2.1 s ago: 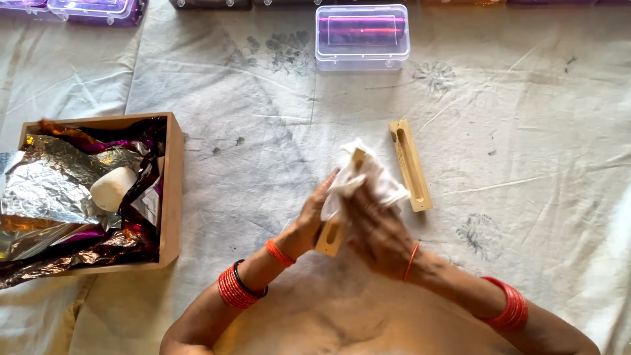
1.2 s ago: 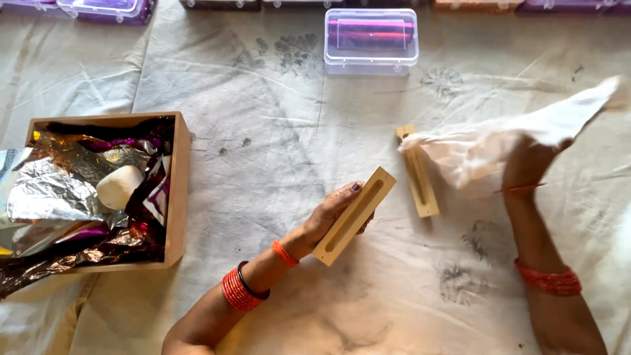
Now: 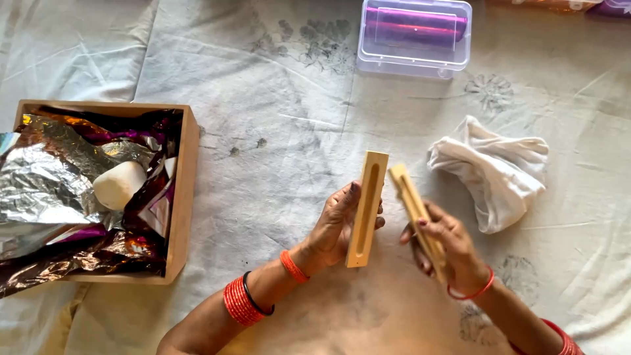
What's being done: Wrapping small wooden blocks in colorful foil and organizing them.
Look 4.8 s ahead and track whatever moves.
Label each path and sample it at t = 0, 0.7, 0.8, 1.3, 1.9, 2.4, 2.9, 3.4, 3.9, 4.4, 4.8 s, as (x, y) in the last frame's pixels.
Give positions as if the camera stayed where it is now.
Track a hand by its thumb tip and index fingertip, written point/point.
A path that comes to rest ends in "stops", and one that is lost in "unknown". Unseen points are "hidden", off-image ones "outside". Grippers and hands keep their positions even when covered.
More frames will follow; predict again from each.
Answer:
grooved wooden block: (368, 209) (366, 212) (368, 212) (365, 209) (367, 212) (358, 218) (345, 206) (367, 242) (352, 236) stops
grooved wooden block: (418, 219) (394, 233) (395, 233) (392, 234) (392, 202) (374, 181) (365, 174) (372, 203) (370, 209) stops
left hand: (351, 184)/(373, 192) (352, 183)/(377, 196) (353, 186)/(375, 198) (351, 183)/(374, 194) (368, 213)/(378, 190) (384, 222)/(376, 190) (354, 190)/(365, 151) (381, 203)/(360, 156) (171, 154)/(194, 145) (38, 173)/(24, 146) (24, 160)/(12, 151)
right hand: (426, 226)/(411, 202) (422, 239)/(384, 215) (423, 237)/(384, 215) (414, 247)/(385, 208) (391, 263)/(404, 205) (372, 272)/(373, 239) (505, 173)/(513, 143) (388, 250)/(414, 197) (386, 239)/(375, 205) (385, 243)/(382, 199) (383, 244)/(379, 200)

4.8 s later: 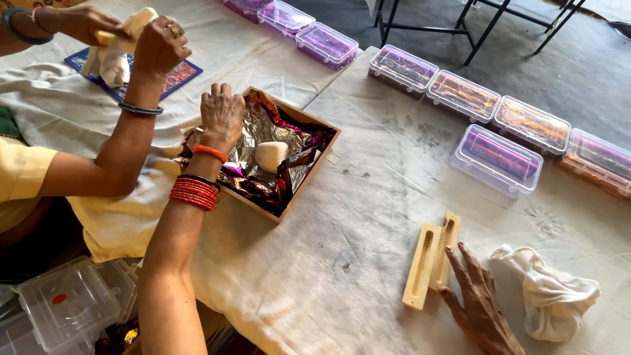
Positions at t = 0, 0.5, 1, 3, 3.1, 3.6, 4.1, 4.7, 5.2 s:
grooved wooden block: (421, 266) (421, 260) (422, 254) (439, 224) stops
grooved wooden block: (445, 250) (448, 245) (445, 242) (457, 232) stops
crinkled silver and orange foil sheet: (254, 133) (254, 133) (254, 133) (254, 131) (254, 131) (285, 141) (289, 123) (405, 154) (460, 294)
left hand: (232, 116)/(231, 108) (258, 114)/(257, 107) (236, 109)/(232, 108) (257, 95)/(253, 90) (272, 107)/(269, 100) (300, 143)/(301, 135) (267, 157)/(263, 140) (259, 157)/(254, 147) (296, 164)/(300, 141)
right hand: (441, 287)/(451, 250) (396, 314)/(392, 277) (403, 304)/(401, 273) unknown

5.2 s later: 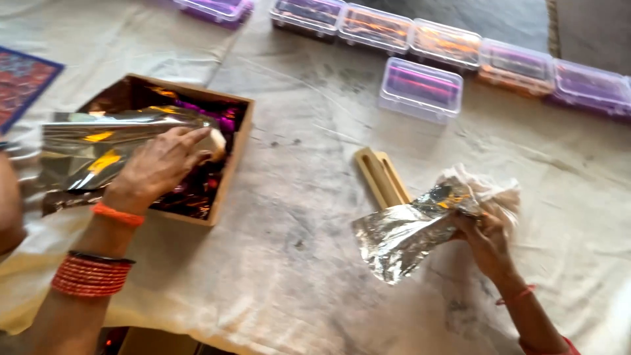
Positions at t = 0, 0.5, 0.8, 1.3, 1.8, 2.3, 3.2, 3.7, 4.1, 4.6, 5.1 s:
grooved wooden block: (377, 179) (377, 179) (377, 179) (377, 179) (377, 179) (377, 179) (518, 174) (520, 191) stops
grooved wooden block: (394, 178) (394, 178) (394, 178) (394, 178) (394, 178) (394, 178) (534, 175) (538, 202) stops
crinkled silver and orange foil sheet: (412, 229) (403, 232) (402, 235) (391, 243) (401, 280) (379, 228) (383, 243) (381, 245) (377, 226) (390, 206) (402, 205)
silver and purple foil sheet: (113, 150) (133, 149) stops
smooth white stone: (213, 144) (204, 145) (185, 139) stops
left hand: (209, 154)/(206, 125) (211, 165)/(210, 127) (177, 146)/(178, 122) (311, 187)/(308, 155) (401, 220)/(399, 220) (367, 187)/(366, 189) (374, 194)/(372, 192) (380, 195)/(381, 195) (388, 184)/(389, 179) (418, 171)/(413, 169) (406, 209)/(402, 188)
right hand: (461, 217)/(453, 213) (453, 220)/(444, 214) (452, 222)/(443, 217) (446, 233)/(439, 223) (440, 247)/(439, 238) (438, 223)/(441, 209) (497, 192)/(513, 166) (431, 221)/(433, 196) (433, 225)/(440, 200) (415, 241)/(426, 242) (415, 243)/(432, 226)

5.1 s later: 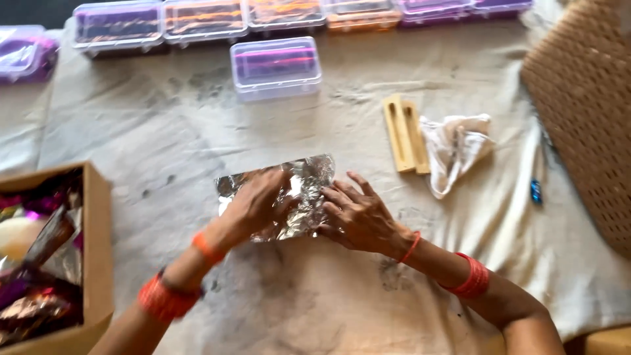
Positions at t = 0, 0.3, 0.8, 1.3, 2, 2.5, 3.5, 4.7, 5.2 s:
grooved wooden block: (397, 134) (397, 134) (397, 134) (397, 134) (397, 134) (397, 134) (397, 134) (391, 134) (363, 139)
crinkled silver and orange foil sheet: (291, 197) (290, 205) (274, 207) (295, 188) (302, 220) (316, 209) (295, 179) (305, 204) (305, 204)
left hand: (298, 199)/(287, 179) (281, 232)/(290, 193) (291, 193)/(303, 180) (298, 204)/(289, 187) (311, 155)/(308, 141) (347, 205)/(347, 165) (320, 189)/(339, 163) (349, 220)/(335, 157) (349, 219)/(335, 157)
right hand: (316, 230)/(325, 205) (322, 217)/(338, 207) (314, 235)/(291, 222) (311, 247)/(290, 222) (304, 293)/(286, 251) (304, 288)/(293, 270) (322, 209)/(335, 152) (384, 156)/(406, 132) (365, 167)/(371, 141)

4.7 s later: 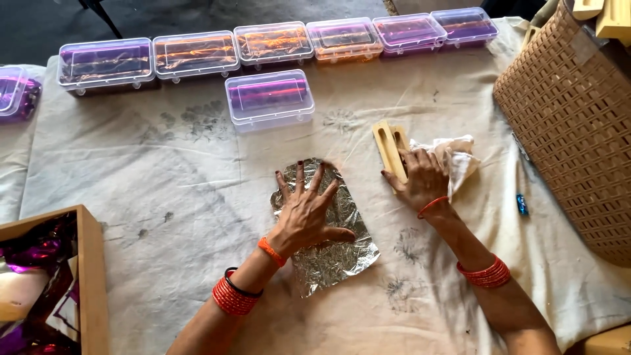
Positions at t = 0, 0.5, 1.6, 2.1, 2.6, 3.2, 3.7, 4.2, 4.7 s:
grooved wooden block: (388, 155) (364, 161) (297, 183) (316, 157) (302, 187) (301, 178) (310, 180) stops
grooved wooden block: (401, 143) (401, 143) (401, 143) (401, 143) (401, 143) (401, 143) (401, 143) (402, 161) (388, 138)
left hand: (354, 241)/(336, 179) (354, 240)/(336, 179) (346, 243)/(336, 191) (348, 239)/(339, 184) (339, 282)/(349, 244) stops
right hand: (382, 176)/(402, 152) (366, 187)/(370, 162) (317, 189)/(304, 175) (333, 166)/(323, 150) (319, 180)/(307, 172) (321, 174)/(319, 164) (340, 153)/(332, 144) (390, 159)/(410, 142) (384, 128)/(380, 120)

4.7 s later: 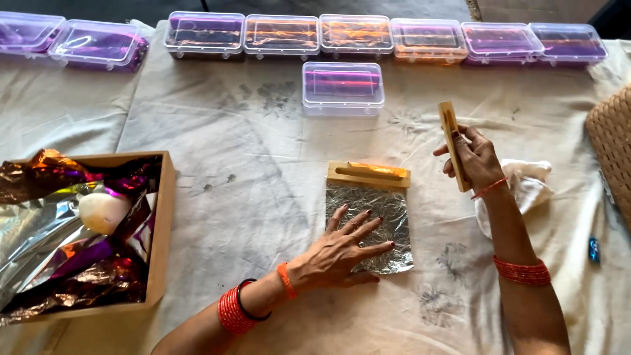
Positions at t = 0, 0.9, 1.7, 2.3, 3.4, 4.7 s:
grooved wooden block: (455, 147) (410, 145) stops
silver and purple foil sheet: (44, 237) (44, 237) (4, 238) outside outside (298, 233)
left hand: (378, 281)/(393, 244) (383, 278)/(400, 242) outside outside outside (378, 239)/(372, 237)
right hand: (451, 137)/(447, 128) (442, 145)/(449, 129) (251, 216)/(231, 205) (115, 224)/(50, 191) (120, 231)/(94, 205) (364, 194)/(364, 167)

